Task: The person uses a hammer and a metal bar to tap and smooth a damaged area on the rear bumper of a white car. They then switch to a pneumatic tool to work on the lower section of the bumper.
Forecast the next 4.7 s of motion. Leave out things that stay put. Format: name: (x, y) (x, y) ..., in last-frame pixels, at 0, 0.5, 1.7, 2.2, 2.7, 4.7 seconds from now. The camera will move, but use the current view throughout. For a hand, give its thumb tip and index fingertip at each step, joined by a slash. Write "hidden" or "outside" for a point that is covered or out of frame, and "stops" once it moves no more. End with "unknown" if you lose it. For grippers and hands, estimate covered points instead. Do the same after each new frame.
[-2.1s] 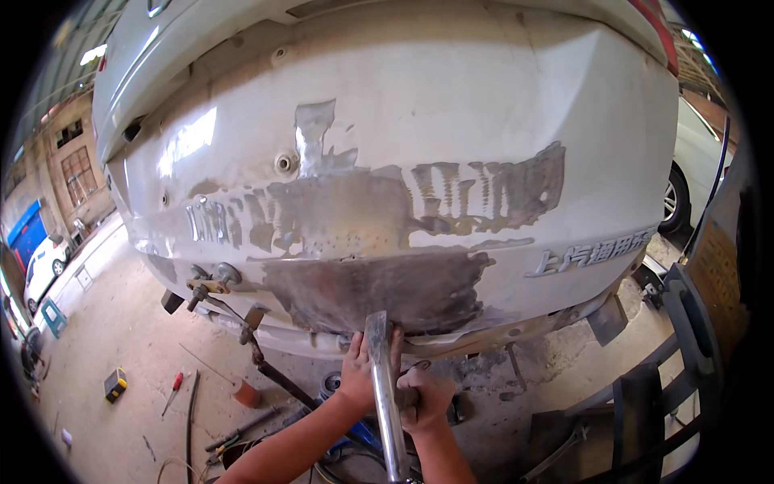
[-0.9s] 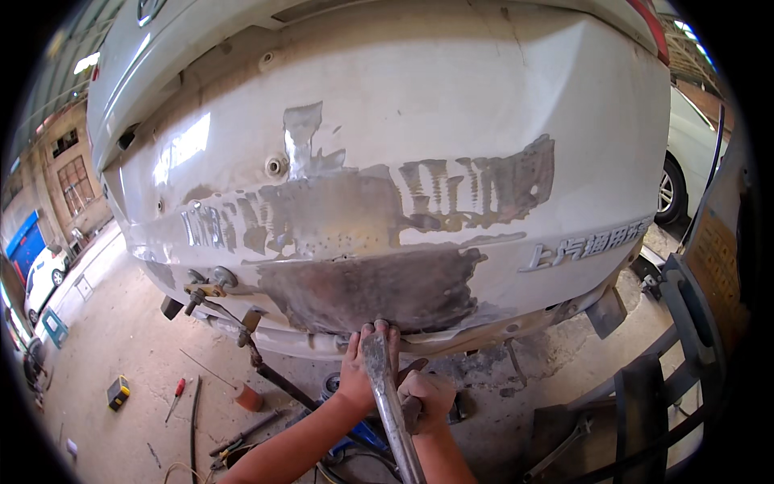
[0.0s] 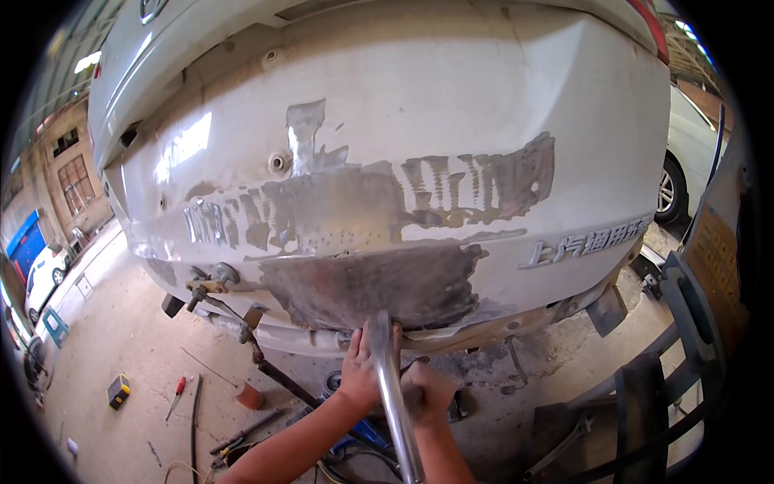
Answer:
body hammer with long chrome head: (392, 394) (399, 403) (448, 395) (444, 383) (452, 399) (434, 384)
left hand: (400, 361)/(395, 328) (396, 364)/(389, 334) (424, 357)/(419, 320) (417, 364)/(424, 329) (421, 363)/(428, 328) (413, 368)/(423, 333)
right hand: (384, 390)/(405, 387) (391, 397)/(410, 389) (411, 408)/(423, 389) (419, 386)/(429, 375) (405, 387)/(421, 382) (404, 394)/(419, 370)

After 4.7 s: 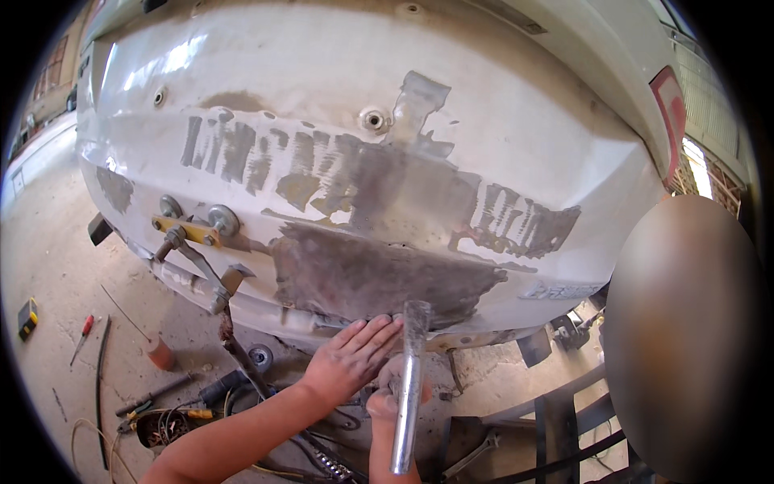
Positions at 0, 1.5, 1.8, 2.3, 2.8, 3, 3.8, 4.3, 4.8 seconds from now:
body hammer with long chrome head: (410, 385) (416, 389) (417, 392) (419, 382) (416, 374) (418, 409) (422, 408) (416, 398) (457, 408)
right hand: (385, 391)/(389, 369) (386, 404)/(392, 382) (385, 399)/(394, 382) (393, 381)/(395, 381) (379, 383)/(392, 365) (381, 391)/(391, 362) (387, 388)/(397, 362) (389, 392)/(397, 366) (434, 431)/(407, 396)

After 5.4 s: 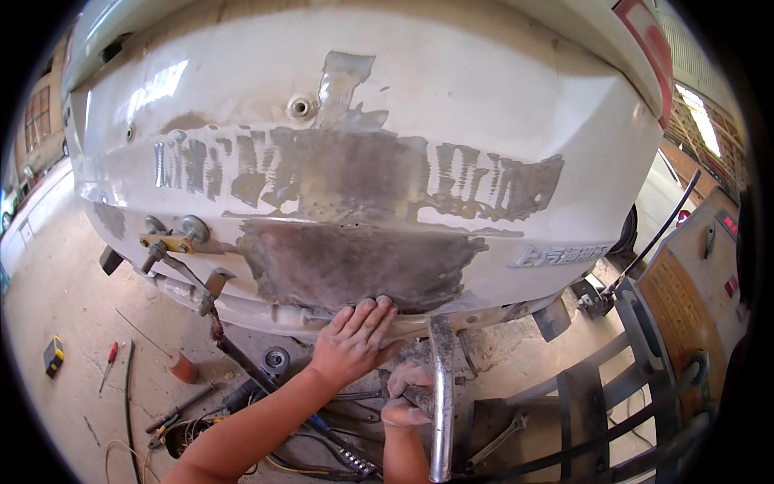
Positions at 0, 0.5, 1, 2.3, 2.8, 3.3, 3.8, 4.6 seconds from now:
body hammer with long chrome head: (444, 397) (448, 401) (435, 391) (424, 365) (413, 371) (402, 371) (411, 362) (429, 375)
left hand: (397, 342)/(393, 306) (434, 314)/(468, 271) (378, 336)/(360, 292) (380, 347)/(380, 307) (378, 346)/(380, 307) (368, 341)/(376, 311) (363, 341)/(375, 312) unknown
right hand: (416, 423)/(398, 387) (415, 414)/(409, 389) (419, 403)/(412, 383) (406, 387)/(394, 363) (380, 371)/(387, 356) (380, 363)/(383, 365) (399, 361)/(391, 361) (413, 378)/(402, 363)

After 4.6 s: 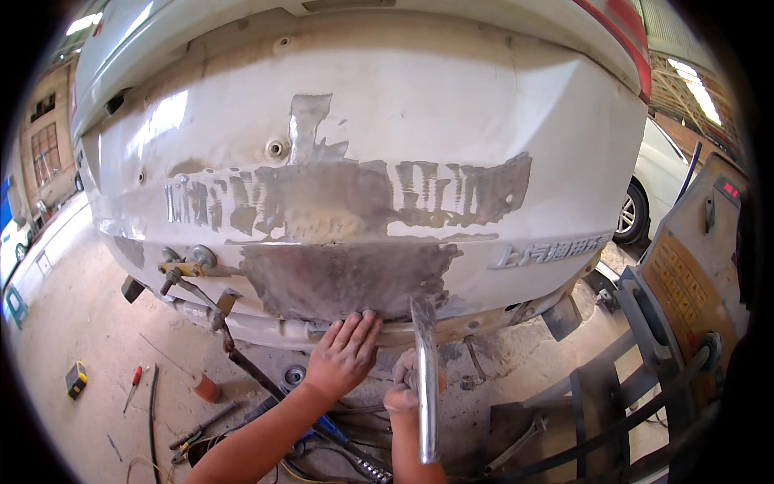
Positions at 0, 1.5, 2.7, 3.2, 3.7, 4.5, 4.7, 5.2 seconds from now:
body hammer with long chrome head: (427, 378) (385, 371) (383, 368) (397, 371) (400, 365) (408, 387) (414, 401) (385, 397)
right hand: (408, 380)/(403, 368) (371, 357)/(387, 366) (372, 379)/(380, 374) (371, 371)/(382, 374) (377, 367)/(382, 368) (395, 402)/(391, 384) (389, 407)/(390, 386) (371, 411)/(378, 398)

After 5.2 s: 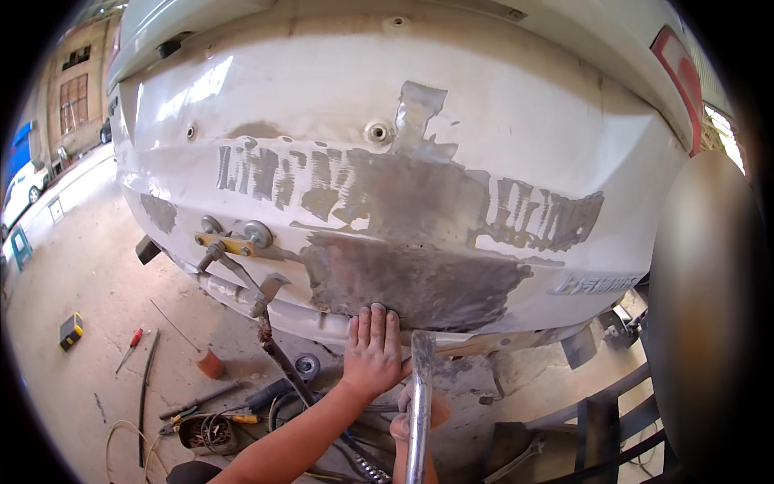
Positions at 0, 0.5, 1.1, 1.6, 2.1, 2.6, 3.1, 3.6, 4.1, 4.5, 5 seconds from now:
body hammer with long chrome head: (420, 407) (428, 401) (415, 404) (396, 401) (392, 393) (396, 407) (402, 415) (413, 403) (364, 397) (362, 394) (364, 386)
left hand: (418, 352)/(389, 311) (435, 340)/(423, 297) (408, 357)/(406, 319) (388, 363)/(374, 327) (380, 359)/(373, 327) (383, 359)/(373, 326) (387, 359)/(370, 326) (388, 358)/(369, 325) (382, 351)/(348, 316) (379, 352)/(344, 319) (378, 353)/(344, 321)
right hand: (409, 421)/(408, 405) (415, 415)/(416, 397) (401, 415)/(406, 403) (386, 399)/(394, 386) (372, 404)/(391, 378) (376, 406)/(391, 381) (390, 392)/(396, 392) (399, 388)/(399, 389) (359, 380)/(376, 384) stops

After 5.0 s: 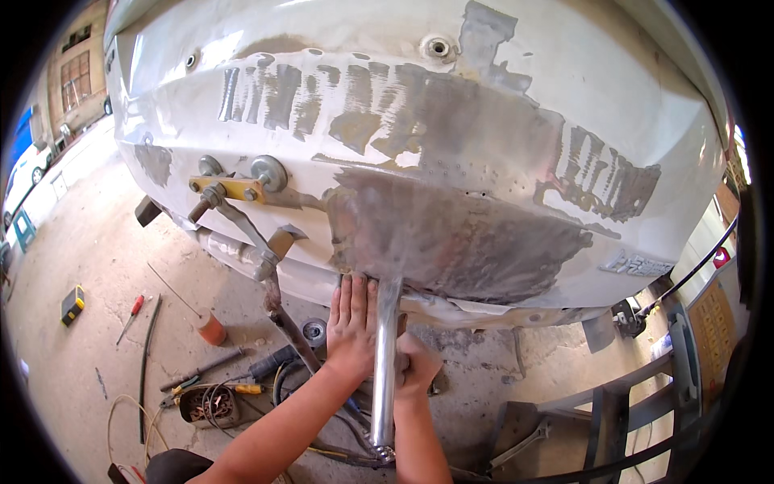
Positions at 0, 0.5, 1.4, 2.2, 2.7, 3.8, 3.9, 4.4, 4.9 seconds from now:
body hammer with long chrome head: (385, 361) (386, 380) (406, 367) (422, 366) (429, 363) (450, 377) (457, 387) (468, 381) (462, 367)
right hand: (380, 358)/(394, 362) (383, 355)/(393, 363) (395, 359)/(403, 350) (408, 360)/(417, 364) (414, 362)/(418, 366) (437, 384)/(432, 368) (444, 383)/(439, 365) (445, 387)/(441, 364) (438, 377)/(441, 351)

